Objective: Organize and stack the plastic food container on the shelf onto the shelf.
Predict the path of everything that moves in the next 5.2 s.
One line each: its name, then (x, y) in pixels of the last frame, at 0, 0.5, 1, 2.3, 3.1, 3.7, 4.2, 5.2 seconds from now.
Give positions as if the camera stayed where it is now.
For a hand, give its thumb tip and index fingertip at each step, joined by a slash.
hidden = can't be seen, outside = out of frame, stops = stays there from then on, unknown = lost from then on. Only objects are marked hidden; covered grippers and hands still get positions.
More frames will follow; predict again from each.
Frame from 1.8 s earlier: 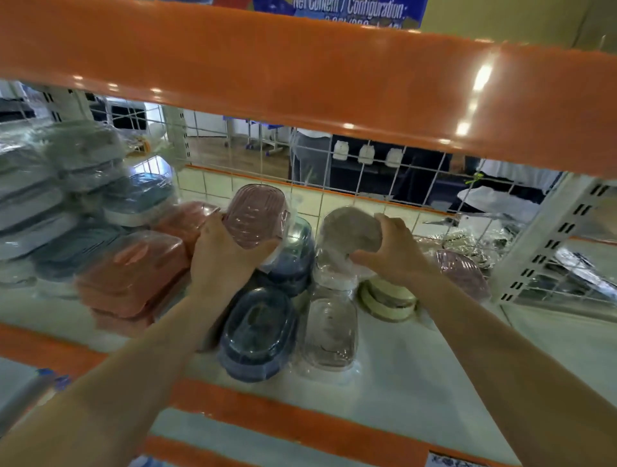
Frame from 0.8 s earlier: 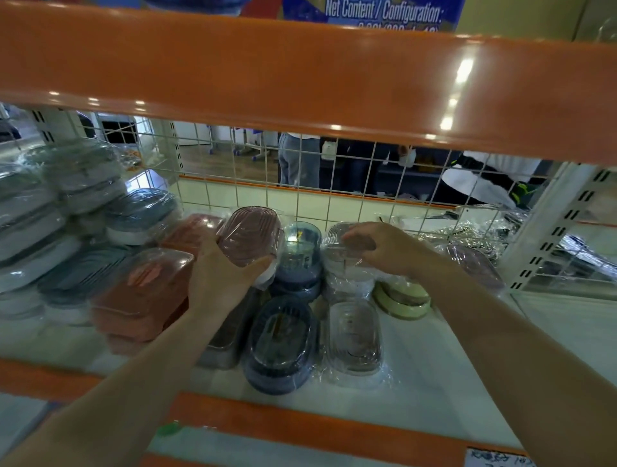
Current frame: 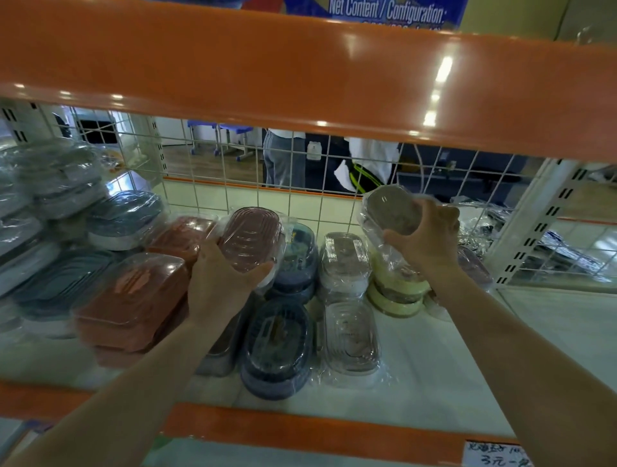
pink-lidded wrapped container: (252, 241) (254, 239) (254, 239) (411, 294) (495, 353) (483, 351) (485, 353) (489, 356)
clear gray-lidded wrapped container: (392, 218) (351, 242) (344, 239) (349, 241) stops
left hand: (269, 262)/(229, 240) (277, 259)/(227, 233) (276, 261)/(227, 233) (401, 333)/(397, 255) (434, 353)/(426, 333) (434, 380)/(424, 374) (440, 402)/(424, 391) (297, 461)/(291, 434)
right hand: (382, 232)/(413, 201) (343, 243)/(373, 230) (326, 251)/(356, 224) (438, 317)/(443, 250) (493, 379)/(516, 339) (484, 381)/(493, 343) (489, 391)/(500, 337) (400, 411)/(403, 357)

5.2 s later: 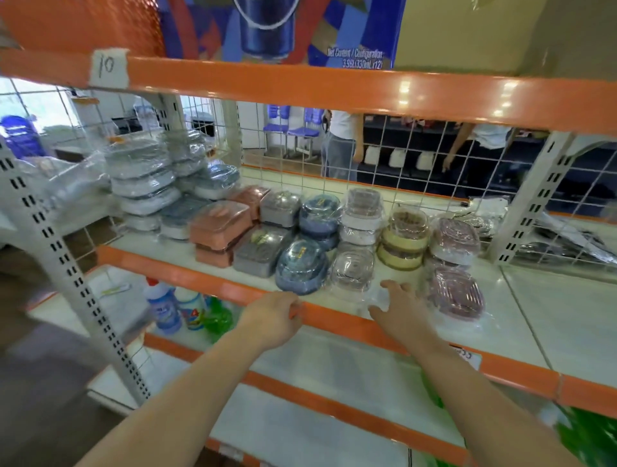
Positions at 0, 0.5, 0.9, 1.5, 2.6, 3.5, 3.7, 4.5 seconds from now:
clear gray-lidded wrapped container: (351, 269) (352, 263) (352, 263) (376, 264) (522, 276) (496, 272) stops
left hand: (298, 308)/(298, 301) (287, 292)/(290, 284) (299, 281)/(299, 268) (315, 283)/(311, 264) (438, 269)/(435, 252) (468, 255)/(468, 237) (466, 257)/(468, 234) (484, 282)/(482, 274)
right hand: (370, 303)/(382, 277) (332, 274)/(381, 263) (334, 273)/(381, 260) (368, 290)/(404, 243) (505, 293)/(559, 265) (488, 278)/(495, 274) (486, 274)/(494, 266) (545, 310)/(556, 299)

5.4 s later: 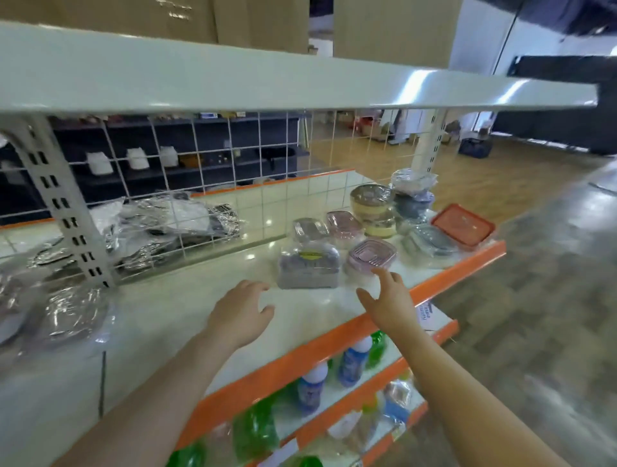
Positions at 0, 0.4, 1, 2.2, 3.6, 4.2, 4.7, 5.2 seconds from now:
gray rectangular container with yellow label: (309, 267) (309, 267) (317, 266) (308, 273) hidden outside outside outside
pink-lidded wrapped container: (372, 256) (371, 257) (373, 254) (372, 253) outside outside outside outside
left hand: (272, 301)/(268, 282) (313, 275)/(298, 242) (321, 277)/(302, 237) (312, 296)/(274, 260) unknown
right hand: (359, 290)/(373, 269) (366, 268)/(372, 246) (363, 265)/(368, 251) (361, 264)/(387, 239) outside outside outside outside

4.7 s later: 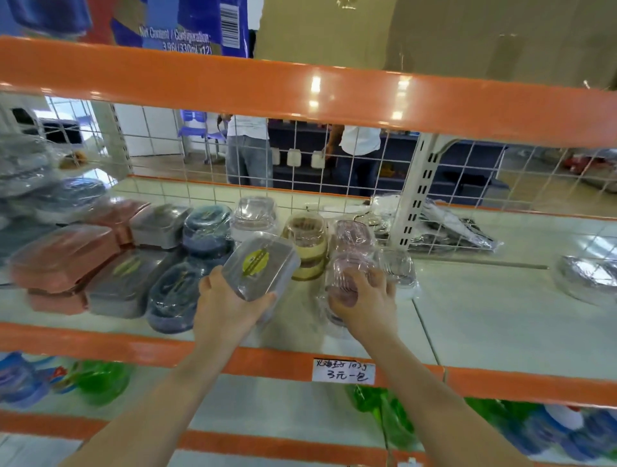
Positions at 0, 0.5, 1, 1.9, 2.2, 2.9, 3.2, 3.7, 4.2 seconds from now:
gray rectangular container with yellow label: (260, 269) (251, 266) (127, 262) (107, 251) (117, 263) (122, 254) (123, 253) (112, 259) (112, 259)
dark blue oval container: (176, 295) (176, 295) (176, 295) (166, 295) (169, 294) (166, 294) stops
left hand: (274, 293)/(219, 263) (258, 293)/(209, 255) (133, 294)/(70, 247) (123, 261)/(59, 245) (132, 272)/(84, 248) (138, 274)/(127, 237) (137, 276)/(127, 233) (87, 302)/(94, 276) (195, 349)/(206, 338)
right hand: (330, 292)/(345, 266) (325, 279)/(340, 252) (214, 282)/(236, 252) (169, 303)/(188, 266) (168, 309)/(184, 274) (167, 307)/(183, 273) (168, 307)/(184, 273) (174, 312)/(182, 274) (283, 343)/(290, 316)

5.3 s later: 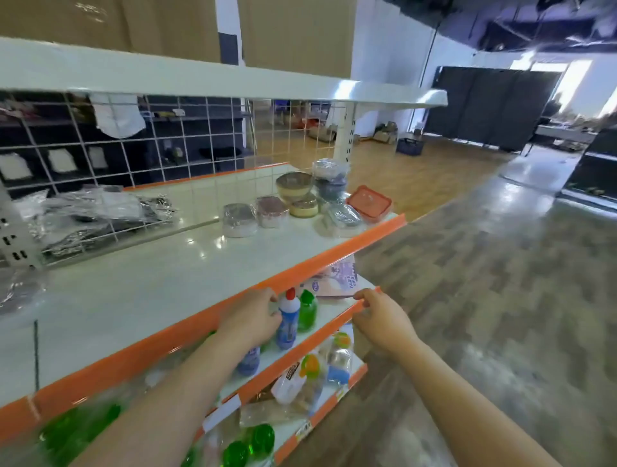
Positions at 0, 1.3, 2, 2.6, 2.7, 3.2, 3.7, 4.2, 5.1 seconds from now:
clear gray-lidded wrapped container: (239, 219) (240, 212) (230, 221) (220, 226) (221, 227) (233, 239) (214, 310) outside hidden
pink-lidded wrapped container: (272, 211) (272, 211) (271, 209) (266, 223) (267, 224) (287, 231) (277, 275) (116, 362) outside
left hand: (276, 305)/(275, 294) (257, 216)/(220, 219) (238, 230)/(210, 223) (234, 235)/(198, 232) (234, 239)/(198, 230) (251, 255)/(207, 237) (247, 326)/(173, 317) outside unknown
right hand: (355, 310)/(353, 292) (313, 215)/(318, 203) (263, 222)/(269, 209) (264, 228)/(277, 211) (267, 231)/(280, 209) (287, 245)/(304, 214) (283, 300)/(298, 252) (111, 415)/(144, 315) unknown

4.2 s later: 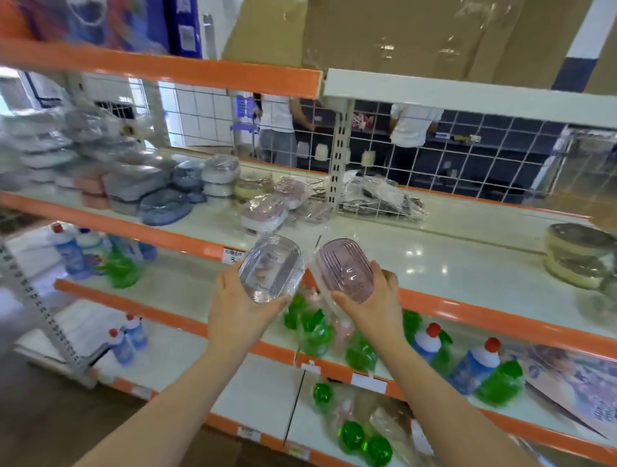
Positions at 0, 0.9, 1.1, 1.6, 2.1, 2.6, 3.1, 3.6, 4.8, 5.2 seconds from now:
clear gray-lidded wrapped container: (271, 269) (77, 227) (99, 207) (160, 185) (162, 178) (177, 178) (198, 196) (204, 207) (183, 182) (203, 213)
pink-lidded wrapped container: (345, 271) (164, 230) (177, 211) (224, 183) (218, 182) (236, 182) (269, 201) (270, 207) (255, 186) (258, 192)
left hand: (288, 296)/(243, 259) (90, 247)/(53, 220) (111, 225)/(75, 202) (166, 191)/(146, 185) (163, 187)/(145, 172) (176, 192)/(164, 170) (194, 211)/(190, 181) (200, 222)/(197, 194) (177, 198)/(180, 174) (196, 223)/(204, 191)
right hand: (331, 291)/(372, 255) (136, 245)/(182, 220) (149, 222)/(190, 202) (204, 187)/(241, 174) (197, 184)/(233, 171) (211, 183)/(249, 172) (244, 203)/(280, 192) (246, 211)/(280, 196) (237, 187)/(266, 170) (242, 190)/(269, 178)

